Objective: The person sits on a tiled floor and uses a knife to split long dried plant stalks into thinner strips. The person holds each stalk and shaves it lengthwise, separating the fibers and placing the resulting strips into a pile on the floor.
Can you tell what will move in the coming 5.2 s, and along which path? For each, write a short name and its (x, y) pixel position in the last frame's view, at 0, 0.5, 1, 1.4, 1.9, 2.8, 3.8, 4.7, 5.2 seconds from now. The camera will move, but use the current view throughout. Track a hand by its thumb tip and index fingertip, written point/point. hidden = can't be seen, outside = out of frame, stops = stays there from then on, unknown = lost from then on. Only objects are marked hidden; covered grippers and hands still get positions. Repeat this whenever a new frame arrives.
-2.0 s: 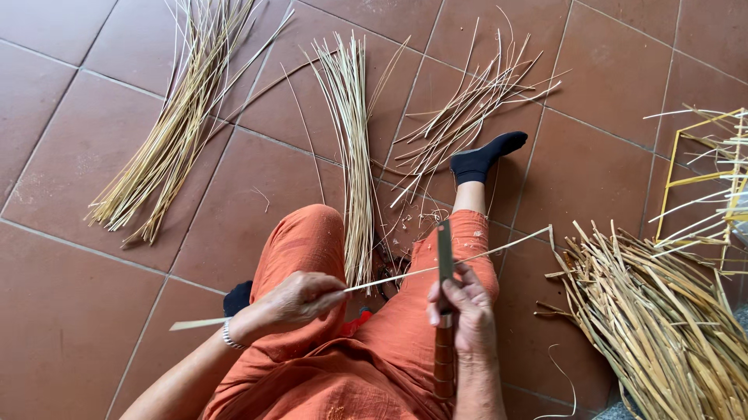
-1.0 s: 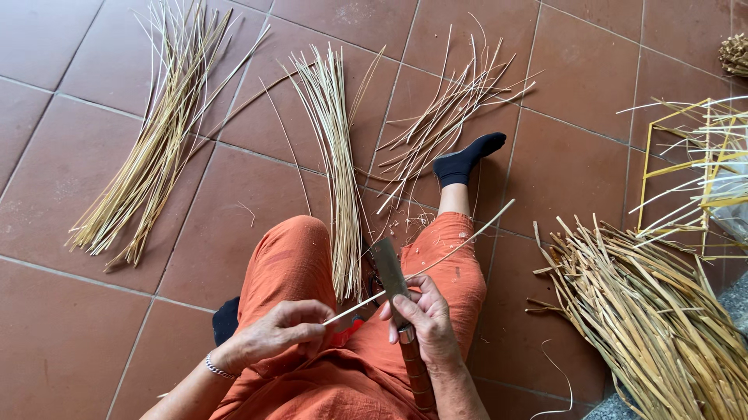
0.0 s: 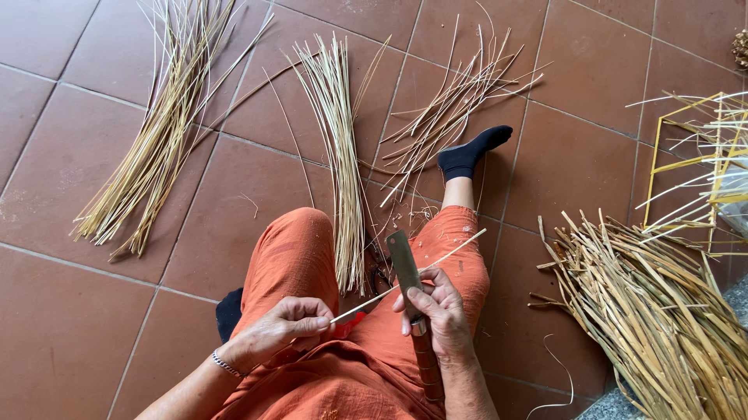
knife with wooden handle: (417, 320) (399, 328) (406, 324) (439, 305) (393, 354) (432, 369) (399, 350) (469, 231) (470, 229)
thin plant strip: (333, 321) (344, 315) (342, 314) (335, 319) (344, 319) (362, 372) (344, 326) (177, 195) hidden
left hand: (328, 322)/(329, 331) (339, 317)/(346, 319) (335, 318)/(341, 322) (329, 324)/(331, 326) (338, 326)/(340, 326) (357, 376)/(362, 376) (336, 335)/(340, 334) (176, 199)/(176, 197) (248, 184)/(247, 181)
right hand: (413, 290)/(412, 278) (391, 299)/(392, 288) (401, 292)/(401, 282) (445, 271)/(444, 260) (384, 329)/(379, 295) (427, 342)/(420, 325) (401, 324)/(395, 295) (454, 221)/(446, 208) (428, 219)/(423, 208)

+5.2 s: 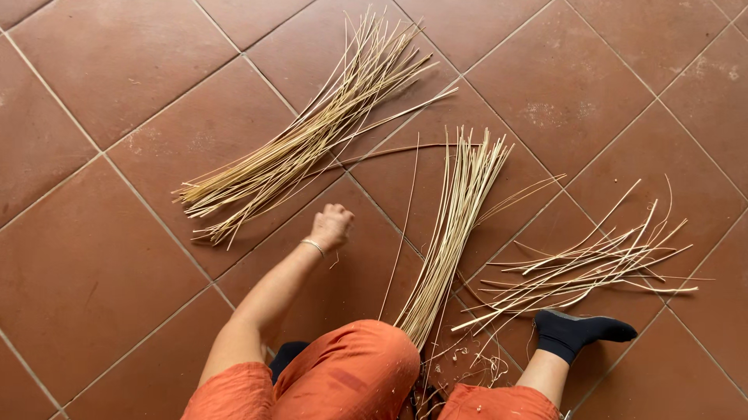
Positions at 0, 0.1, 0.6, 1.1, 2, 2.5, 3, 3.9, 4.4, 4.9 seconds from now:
thin plant strip: (406, 228) (406, 228) (404, 237) (476, 285) outside outside outside outside outside outside
left hand: (352, 225)/(353, 220) (378, 240)/(373, 236) (404, 242)/(403, 239) (478, 300)/(480, 300) outside outside outside outside outside outside
right hand: (510, 380)/(509, 360) (508, 381)/(508, 360) (522, 404)/(522, 380) outside/(507, 417) outside outside outside outside outside outside

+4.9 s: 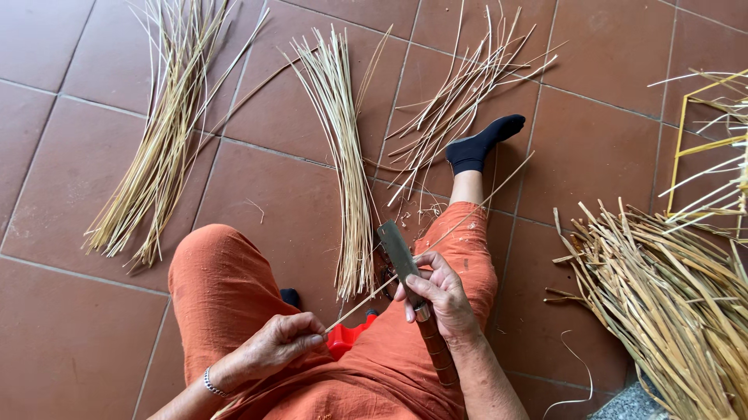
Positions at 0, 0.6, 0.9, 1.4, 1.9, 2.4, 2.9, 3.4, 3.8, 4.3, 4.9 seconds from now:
knife with wooden handle: (418, 306) (403, 316) (426, 302) (462, 288) (496, 284) (420, 316) (387, 305) (405, 304) (380, 316) (396, 312) (423, 299)
thin plant strip: (372, 295) (343, 306) (313, 321) (284, 327) (132, 263) (269, 192) (334, 257) (366, 263) (358, 281) (355, 283) (310, 297)
left hand: (322, 339)/(325, 341) (335, 319)/(335, 321) (306, 332)/(308, 334) (274, 335)/(278, 340) (117, 231)/(127, 231) (232, 199)/(226, 194) (322, 265)/(329, 255) (339, 272)/(340, 262) (349, 288)/(353, 279) (323, 301)/(326, 299) (275, 316)/(281, 313)
right hand: (414, 277)/(414, 264) (394, 288)/(395, 275) (424, 274)/(423, 262) (464, 260)/(466, 248) (510, 255)/(504, 228) (415, 286)/(400, 258) (384, 273)/(378, 239) (402, 272)/(391, 250) (372, 286)/(367, 273) (390, 281)/(388, 270) (422, 267)/(421, 253)

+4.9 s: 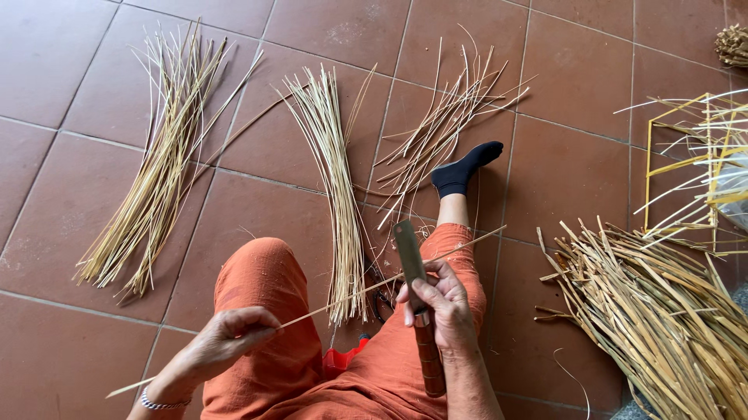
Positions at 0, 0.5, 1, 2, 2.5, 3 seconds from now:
knife with wooden handle: (421, 313) (371, 338) (399, 324) (495, 297) hidden hidden
thin plant strip: (310, 314) (301, 331) (320, 322) (194, 200) (215, 178) hidden
left hand: (275, 335)/(280, 332) (338, 314)/(338, 309) (317, 329)/(319, 329) (198, 203)/(204, 203) (220, 212)/(218, 213) (211, 213)/(217, 200)
right hand: (418, 281)/(417, 268) (363, 308)/(362, 298) (393, 296)/(392, 282) (502, 278)/(492, 267) unknown

